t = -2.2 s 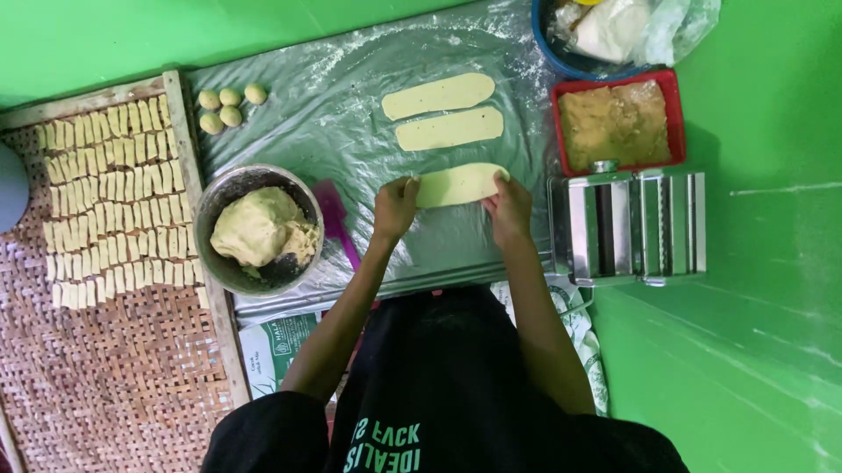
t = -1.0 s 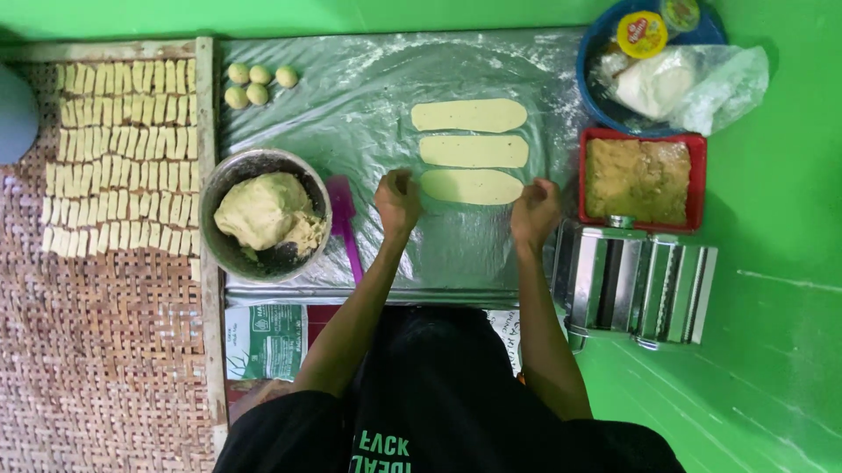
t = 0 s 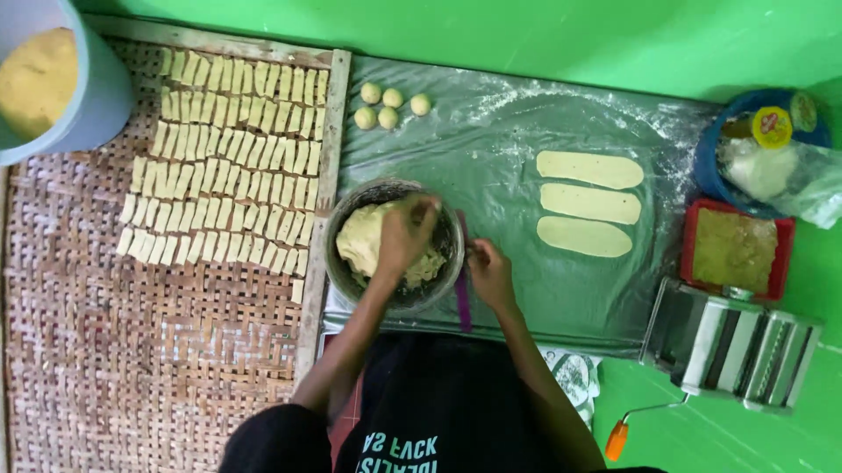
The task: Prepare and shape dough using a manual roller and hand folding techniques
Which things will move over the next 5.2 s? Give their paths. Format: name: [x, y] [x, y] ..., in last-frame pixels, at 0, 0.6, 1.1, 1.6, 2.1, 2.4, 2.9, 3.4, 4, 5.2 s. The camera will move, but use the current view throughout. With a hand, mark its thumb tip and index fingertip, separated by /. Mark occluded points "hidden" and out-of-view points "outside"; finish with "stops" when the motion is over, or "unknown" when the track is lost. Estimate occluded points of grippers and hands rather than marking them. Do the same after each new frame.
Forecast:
small piece of dough: [421, 104] [406, 107] [473, 186] [509, 243] [516, 287] [534, 323] [555, 337] [571, 349] [568, 349] [571, 359]
left hand: [435, 208]/[437, 205] [412, 122]/[414, 98] [484, 185]/[488, 182] [515, 233]/[512, 268] [525, 289]/[524, 276] [535, 316]/[534, 309] [573, 352]/[565, 340] [579, 366]/[569, 341] [561, 338]/[559, 332] [585, 361]/[579, 352]
right hand: [473, 256]/[470, 244] [484, 272]/[479, 266] [482, 254]/[481, 248] [524, 261]/[515, 255] [535, 292]/[536, 269] [517, 342]/[529, 298] [541, 345]/[546, 313] [542, 356]/[544, 328] [546, 351]/[542, 331] [544, 362]/[543, 340]

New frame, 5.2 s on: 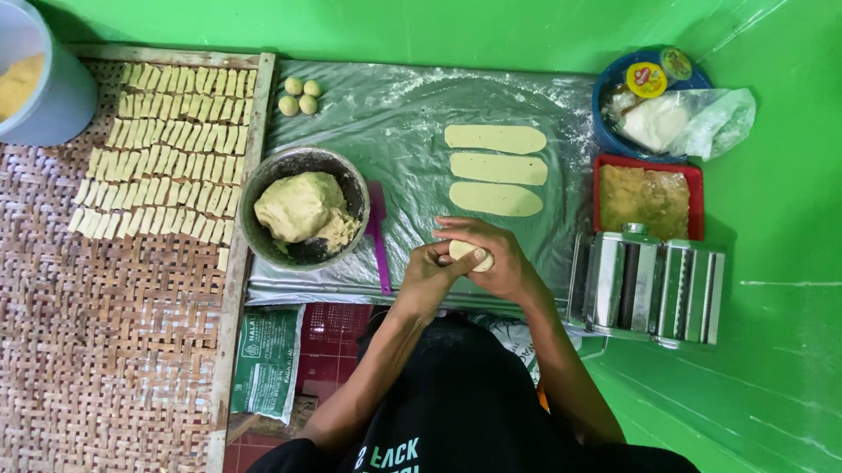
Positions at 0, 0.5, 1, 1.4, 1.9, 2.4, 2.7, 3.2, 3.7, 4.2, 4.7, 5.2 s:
small piece of dough: [471, 255] [476, 254] [474, 256] [478, 257] [477, 252] [484, 256] [485, 253] [500, 263] [480, 295] [508, 327] [565, 369] [606, 413]
left hand: [483, 254]/[481, 251] [492, 268]/[484, 256] [484, 257]/[476, 253] [476, 259]/[472, 262] [466, 246]/[457, 235] [478, 256]/[466, 244] [479, 250]/[467, 242] [485, 250]/[481, 245] [473, 288]/[474, 285] [511, 334]/[506, 317] [569, 369]/[563, 360] [595, 405]/[590, 394]
right hand: [445, 260]/[437, 233] [449, 264]/[443, 238] [450, 265]/[442, 237] [453, 268]/[448, 241] [452, 252]/[445, 227] [454, 264]/[450, 232] [456, 256]/[455, 227] [478, 260]/[478, 234] [452, 291]/[459, 259] [510, 337]/[514, 331] [541, 392]/[574, 365] [593, 417]/[626, 397]

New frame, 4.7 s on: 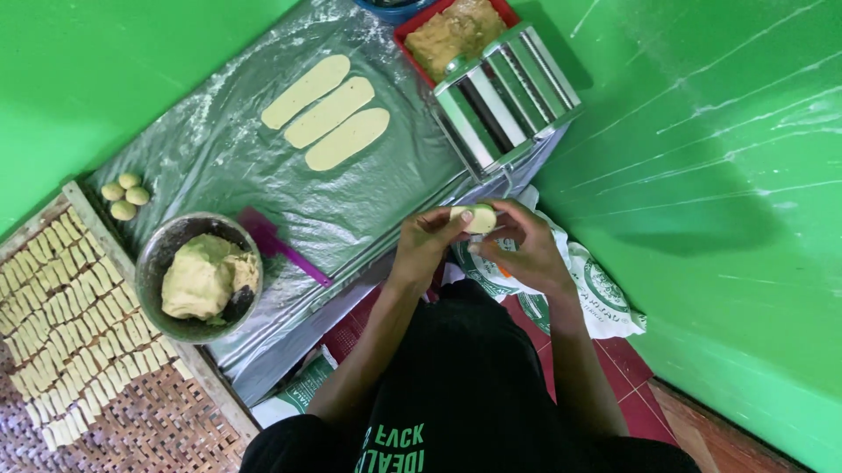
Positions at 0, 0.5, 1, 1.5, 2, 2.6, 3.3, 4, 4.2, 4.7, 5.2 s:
small piece of dough: [474, 218] [522, 224] [498, 187] [477, 171] [473, 166] [479, 160] [478, 111] [483, 112] stops
pasta roller crank with orange handle: [505, 269] [505, 269] [505, 269] [505, 269] [505, 269] [505, 269] [505, 269] [492, 254] [507, 254] [591, 213] [575, 197]
left hand: [473, 216]/[469, 213] [515, 224]/[510, 219] [479, 186]/[476, 175] [457, 163]/[455, 158] [461, 163]/[458, 162] [465, 153]/[463, 146] [469, 135]/[469, 82] [486, 124]/[487, 95] [489, 123]/[491, 93] [495, 127]/[492, 99] [498, 126]/[494, 98]
right hand: [470, 250]/[480, 209] [509, 236]/[514, 202] [481, 197]/[485, 169] [464, 180]/[466, 150] [464, 178]/[466, 145] [481, 163]/[479, 138] [472, 120]/[479, 109] [471, 252]/[482, 265] [490, 259]/[494, 260] [563, 221]/[566, 205] [557, 195]/[565, 208]

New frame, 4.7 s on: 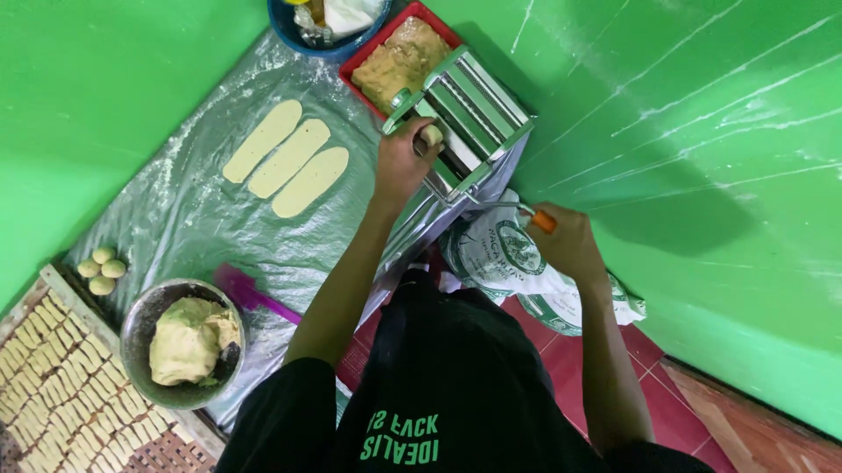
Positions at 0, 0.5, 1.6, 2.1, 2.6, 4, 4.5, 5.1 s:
small piece of dough: [430, 135] [432, 133] [423, 133] [422, 129] hidden [432, 141] [413, 161] [389, 165]
pasta roller crank with orange handle: [545, 222] [538, 202] [513, 235] [524, 201] [469, 243] [516, 219] [463, 273] [546, 203]
left hand: [445, 148]/[435, 123] [447, 147]/[436, 121] [430, 144]/[424, 117] [428, 128]/[426, 122] [427, 132]/[423, 121] [404, 178]/[417, 181] [424, 166]/[439, 163] [384, 172]/[390, 177]
right hand: [525, 229]/[526, 214] [523, 199]/[535, 210] [500, 247]/[510, 249] [514, 196]/[526, 211] [457, 247]/[471, 261] [507, 218]/[517, 233] [450, 277]/[469, 298] [523, 204]/[543, 216]

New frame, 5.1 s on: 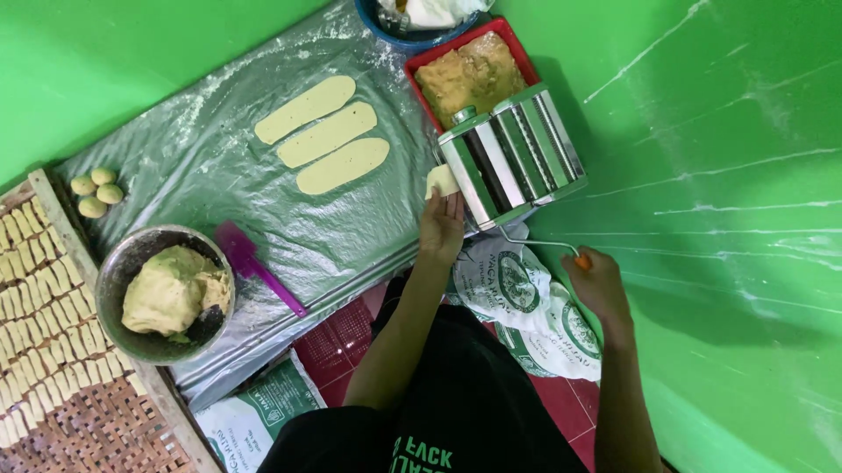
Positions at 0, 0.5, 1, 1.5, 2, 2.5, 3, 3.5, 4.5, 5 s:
small piece of dough: [442, 181] [417, 191] [445, 245] [445, 267] [448, 254] [460, 252] [478, 270] [487, 250] [449, 267] [414, 266]
pasta roller crank with orange handle: [583, 263] [547, 256] hidden hidden hidden [554, 270] stops
left hand: [433, 185]/[436, 192] [414, 192]/[416, 184] [439, 229]/[445, 221] [443, 246]/[450, 242] [444, 237]/[454, 233] [458, 237]/[466, 224] [477, 276]/[483, 251] [465, 277]/[467, 266] [435, 264]/[442, 260] [401, 249]/[415, 246]
right hand: [561, 258]/[576, 275] [523, 253]/[536, 257] [531, 212]/[532, 206] [497, 169]/[499, 170] [526, 196]/[519, 206] [473, 257]/[467, 249] [508, 227]/[477, 245] [509, 218]/[500, 207] [480, 223]/[442, 223] [414, 255]/[393, 232]

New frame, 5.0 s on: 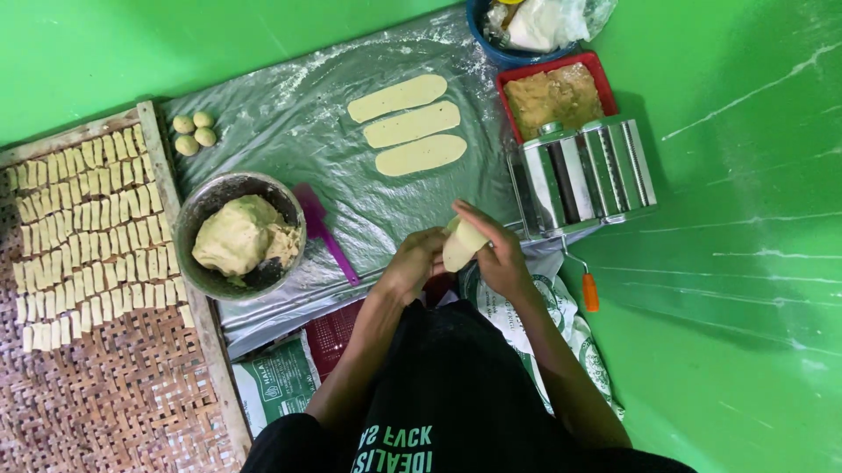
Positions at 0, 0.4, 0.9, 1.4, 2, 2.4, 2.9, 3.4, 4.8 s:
small piece of dough: [463, 244] [436, 247] [421, 254] [426, 268] [434, 241] [436, 240] [438, 239] [430, 247] [431, 246]
left hand: [448, 231]/[460, 233] [419, 218]/[440, 233] [420, 238]/[427, 235] [425, 272]/[428, 267] [416, 256]/[408, 236] [417, 249]/[410, 236] [417, 243]/[423, 241] [426, 248]/[420, 245] [426, 254]/[416, 221]
right hand: [466, 233]/[453, 206] [440, 241]/[425, 221] [411, 269]/[403, 235] [432, 257]/[428, 248] [456, 228]/[456, 228] [457, 230]/[458, 229] [460, 226]/[460, 226] [438, 243]/[444, 240] [449, 230]/[443, 226]

